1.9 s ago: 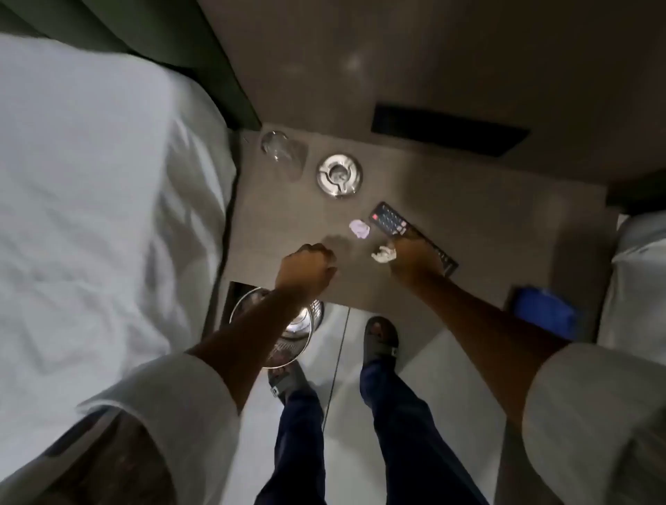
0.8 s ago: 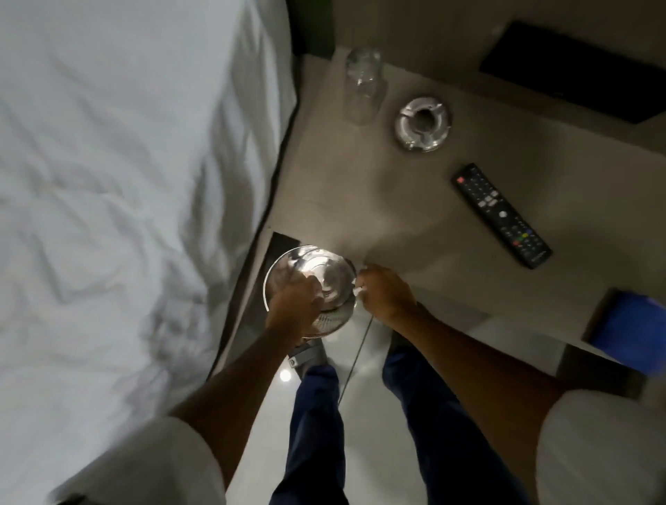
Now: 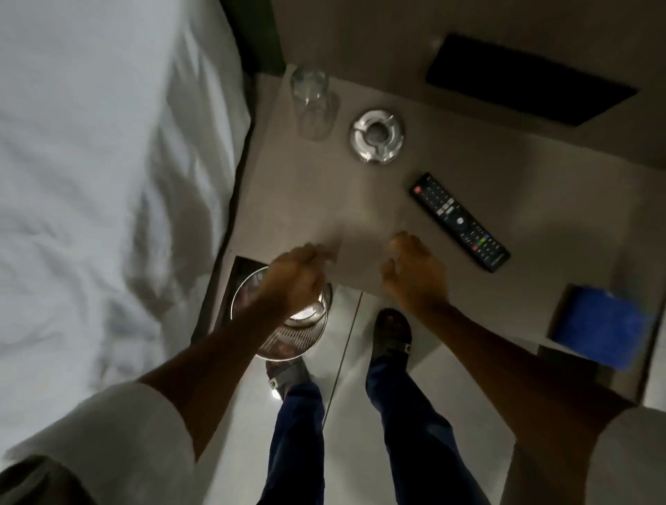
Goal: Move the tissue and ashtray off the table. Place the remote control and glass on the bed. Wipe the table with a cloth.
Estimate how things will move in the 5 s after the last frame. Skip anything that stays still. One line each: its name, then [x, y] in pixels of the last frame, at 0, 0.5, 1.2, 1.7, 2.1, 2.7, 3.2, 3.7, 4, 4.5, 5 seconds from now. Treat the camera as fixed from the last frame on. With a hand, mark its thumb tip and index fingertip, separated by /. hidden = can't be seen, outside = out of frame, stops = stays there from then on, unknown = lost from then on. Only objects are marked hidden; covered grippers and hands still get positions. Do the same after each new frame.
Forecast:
round steel ashtray: [377, 136] [383, 133] [199, 198] outside outside stops
black remote control: [460, 222] [453, 223] [282, 178] [27, 181] [30, 190] stops
clear drinking glass: [311, 102] [311, 102] [311, 102] [311, 102] [303, 102] [287, 101] [30, 75] stops
blue cleaning cloth: [598, 326] [598, 326] [598, 326] [598, 326] [598, 326] [598, 326] [598, 326] [598, 326] [598, 326] [615, 332] [370, 231]
left hand: [317, 274]/[325, 261] [400, 158]/[386, 103] [226, 237]/[176, 158] outside [47, 131]/[12, 95] [224, 116]/[215, 91] outside [123, 152]/[101, 101] [335, 286]/[330, 237] [331, 241]/[318, 206] [331, 242]/[314, 203]
right hand: [393, 263]/[394, 250] [466, 260]/[476, 223] [286, 227]/[293, 190] outside/[1, 183] [274, 102]/[280, 66] [284, 77]/[301, 66] [14, 100]/outside [229, 137]/[219, 105] [461, 267]/[467, 247] [591, 340]/[629, 326] [362, 252]/[371, 222]

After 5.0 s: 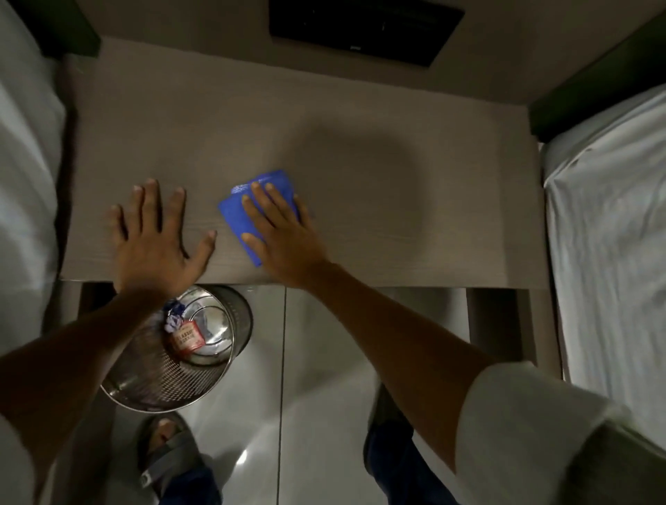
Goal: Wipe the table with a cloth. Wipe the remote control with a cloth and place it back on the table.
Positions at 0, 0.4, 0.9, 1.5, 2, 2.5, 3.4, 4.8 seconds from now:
black remote control: outside outside outside outside outside outside outside [4, 379]
blue cleaning cloth: [258, 213] [481, 195] [278, 163] [507, 137] [268, 84] [211, 121] [101, 245] outside
left hand: [208, 232]/[176, 191] [206, 233]/[175, 189] [207, 232]/[177, 189] [208, 232]/[174, 190] [212, 233]/[177, 193] [176, 251]/[153, 222] [104, 339]/[66, 279] outside
right hand: [251, 236]/[254, 200] [467, 205]/[486, 186] [272, 196]/[269, 164] [491, 146]/[506, 136] [259, 115]/[269, 95] [225, 149]/[228, 126] [136, 283]/[149, 244] outside

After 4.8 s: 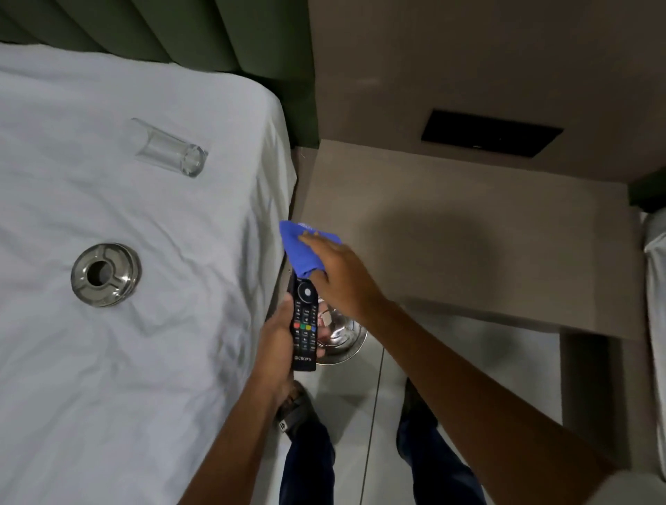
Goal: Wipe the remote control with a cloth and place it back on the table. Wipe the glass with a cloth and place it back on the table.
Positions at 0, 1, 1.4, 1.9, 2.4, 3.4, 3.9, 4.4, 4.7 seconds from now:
black remote control: [306, 307] [328, 298] [380, 236] [427, 235] stops
clear drinking glass: [169, 149] [169, 149] [169, 149] [169, 149] [169, 149] [228, 193] [313, 255] [343, 241] [353, 242]
blue cleaning cloth: [306, 247] [345, 215] [408, 252] [488, 266] [461, 250] [287, 182] [327, 227] [384, 232] [381, 206]
left hand: [290, 295]/[323, 304] [323, 278]/[334, 271] [375, 227]/[371, 217] [432, 255]/[412, 239] [364, 199]/[346, 185] [220, 219]/[214, 175] [294, 278]/[299, 233] [335, 271]/[327, 223] [362, 270]/[348, 231]
right hand: [320, 269]/[307, 236] [354, 236]/[352, 204] [414, 255]/[407, 249] [498, 261]/[490, 252] [472, 228]/[455, 230] [305, 207]/[290, 168] [338, 219]/[331, 226] [395, 232]/[380, 225] [397, 229]/[380, 207]

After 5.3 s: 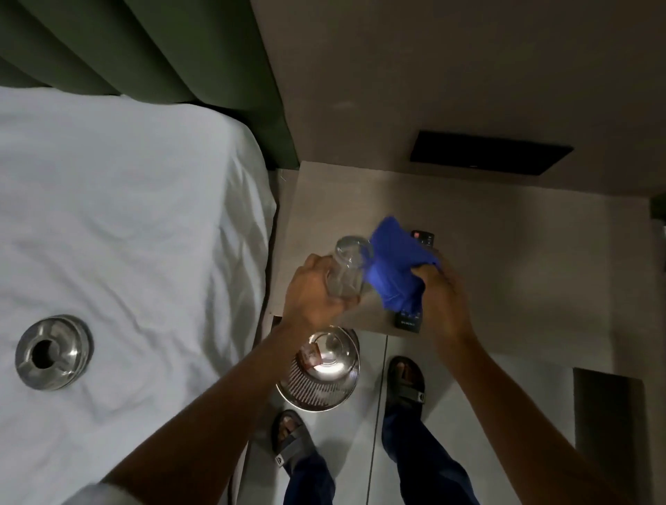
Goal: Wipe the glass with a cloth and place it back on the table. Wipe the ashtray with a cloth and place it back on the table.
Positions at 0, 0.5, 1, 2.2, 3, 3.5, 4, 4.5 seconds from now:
round steel ashtray: [53, 352] [53, 352] [53, 352] [173, 291] [354, 237] [374, 198] [381, 200] [381, 200]
clear drinking glass: [349, 267] [325, 187] [322, 182] stops
blue cleaning cloth: [398, 264] [420, 263] [376, 277] [177, 339] [399, 271] [469, 281] [532, 310] [604, 337]
left hand: [365, 300]/[339, 272] [338, 204]/[316, 184] [288, 232]/[265, 196] [147, 316]/[195, 302] [343, 237]/[350, 240] [363, 206]/[364, 212] [527, 306]/[500, 285] [589, 369]/[589, 335]
right hand: [413, 267]/[401, 254] [436, 266]/[424, 255] [379, 274]/[375, 253] [203, 379]/[163, 346] [413, 287]/[405, 257] [475, 283]/[498, 273] [551, 317]/[576, 317] [635, 361]/[629, 357]

